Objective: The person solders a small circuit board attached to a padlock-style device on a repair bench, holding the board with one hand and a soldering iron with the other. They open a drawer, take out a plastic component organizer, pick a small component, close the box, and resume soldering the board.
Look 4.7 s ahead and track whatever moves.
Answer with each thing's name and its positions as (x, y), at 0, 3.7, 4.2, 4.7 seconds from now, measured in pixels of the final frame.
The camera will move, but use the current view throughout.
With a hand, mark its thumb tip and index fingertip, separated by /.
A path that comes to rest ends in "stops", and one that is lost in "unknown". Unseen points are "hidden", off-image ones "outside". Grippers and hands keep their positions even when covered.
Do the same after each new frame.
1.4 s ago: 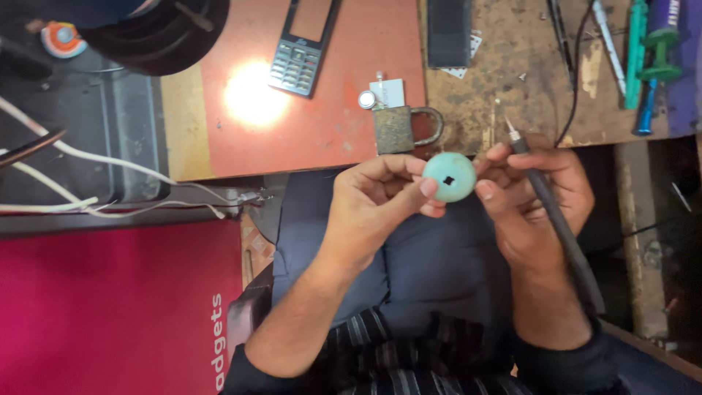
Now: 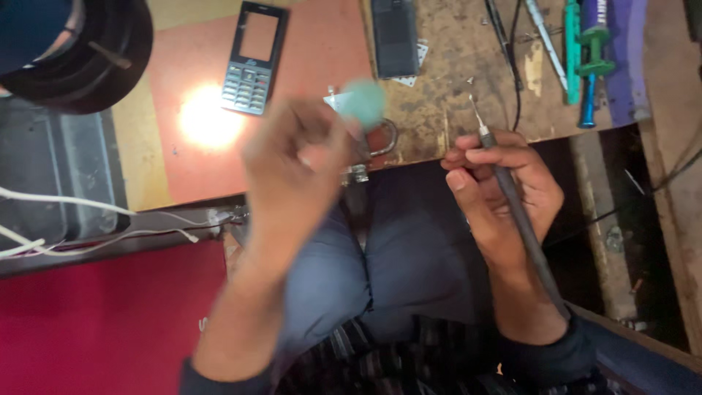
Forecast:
black soldering iron: (518, 214) (505, 179) (517, 150) (517, 171)
right hand: (452, 175)/(472, 159) (469, 136)/(455, 141) (480, 111)/(464, 117) (476, 129)/(466, 131)

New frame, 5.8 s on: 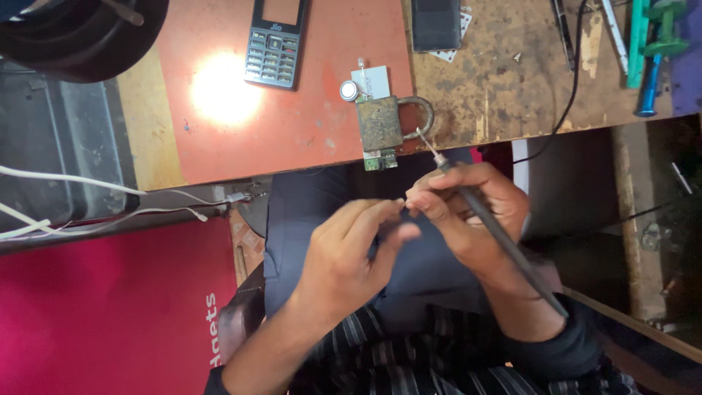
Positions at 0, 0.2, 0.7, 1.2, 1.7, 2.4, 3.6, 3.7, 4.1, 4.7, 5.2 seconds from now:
black soldering iron: (494, 227) (477, 223) (526, 189) (516, 190) stops
thin silvery strip of solder wick: (404, 203) (378, 194) (378, 168) stops
left hand: (408, 230)/(391, 207) (383, 197)/(373, 200) (380, 169)/(372, 184) (377, 168)/(368, 183) (378, 167)/(370, 180) (377, 169)/(371, 184) stops
right hand: (421, 197)/(438, 178) (424, 193)/(430, 164) (453, 164)/(455, 157) (433, 168)/(435, 158) (434, 165)/(435, 157) (427, 170)/(431, 160) (428, 172)/(432, 161) (428, 175)/(432, 162) (429, 175)/(432, 162) (437, 168)/(436, 162) (431, 171)/(433, 161)

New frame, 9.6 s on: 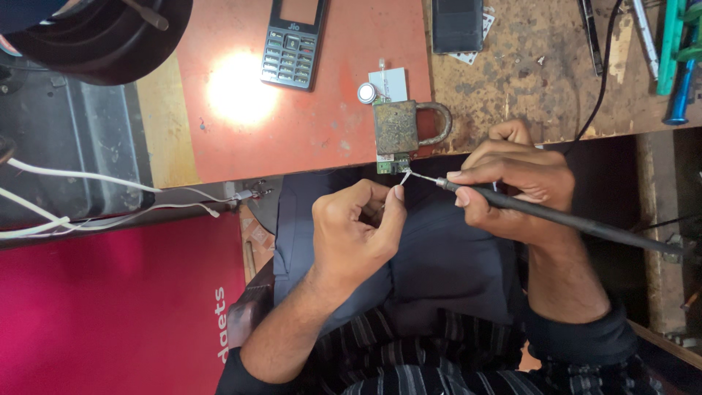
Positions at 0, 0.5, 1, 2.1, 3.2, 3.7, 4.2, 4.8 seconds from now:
black soldering iron: (543, 212) (538, 211) (533, 213) (543, 220) (553, 225) (550, 226) (544, 224) (544, 223)
thin silvery strip of solder wick: (399, 187) (398, 199) (374, 193) (230, 148) (214, 143) stops
left hand: (401, 188)/(393, 204) (393, 202)/(383, 212) (370, 195)/(364, 201) (225, 160)/(224, 138) (375, 191)/(366, 181) (377, 193)/(366, 180) (375, 189)/(365, 179) (371, 185)/(359, 179)

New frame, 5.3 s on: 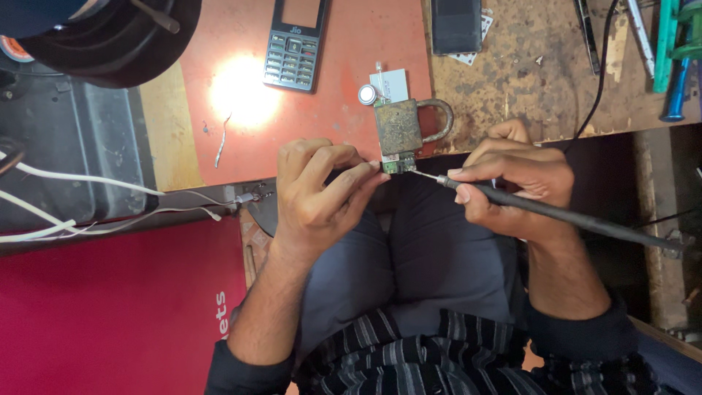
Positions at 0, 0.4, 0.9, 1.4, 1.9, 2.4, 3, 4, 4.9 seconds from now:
black soldering iron: (545, 210) (542, 209) (547, 205) (549, 201) (552, 202) outside outside outside (530, 217)
left hand: (381, 175)/(370, 166) (382, 174)/(371, 165) (385, 172)/(372, 162) (386, 170)/(375, 160) (386, 169)/(373, 158) (387, 164)/(376, 155) (403, 162)/(398, 154) (388, 172)/(382, 165) (373, 179)/(361, 169)
right hand: (458, 183)/(458, 177) (459, 183)/(456, 178) (460, 179)/(458, 172) (460, 176)/(460, 169) (465, 176)/(463, 171) (681, 136)/(682, 128) outside outside (449, 187)/(451, 177)

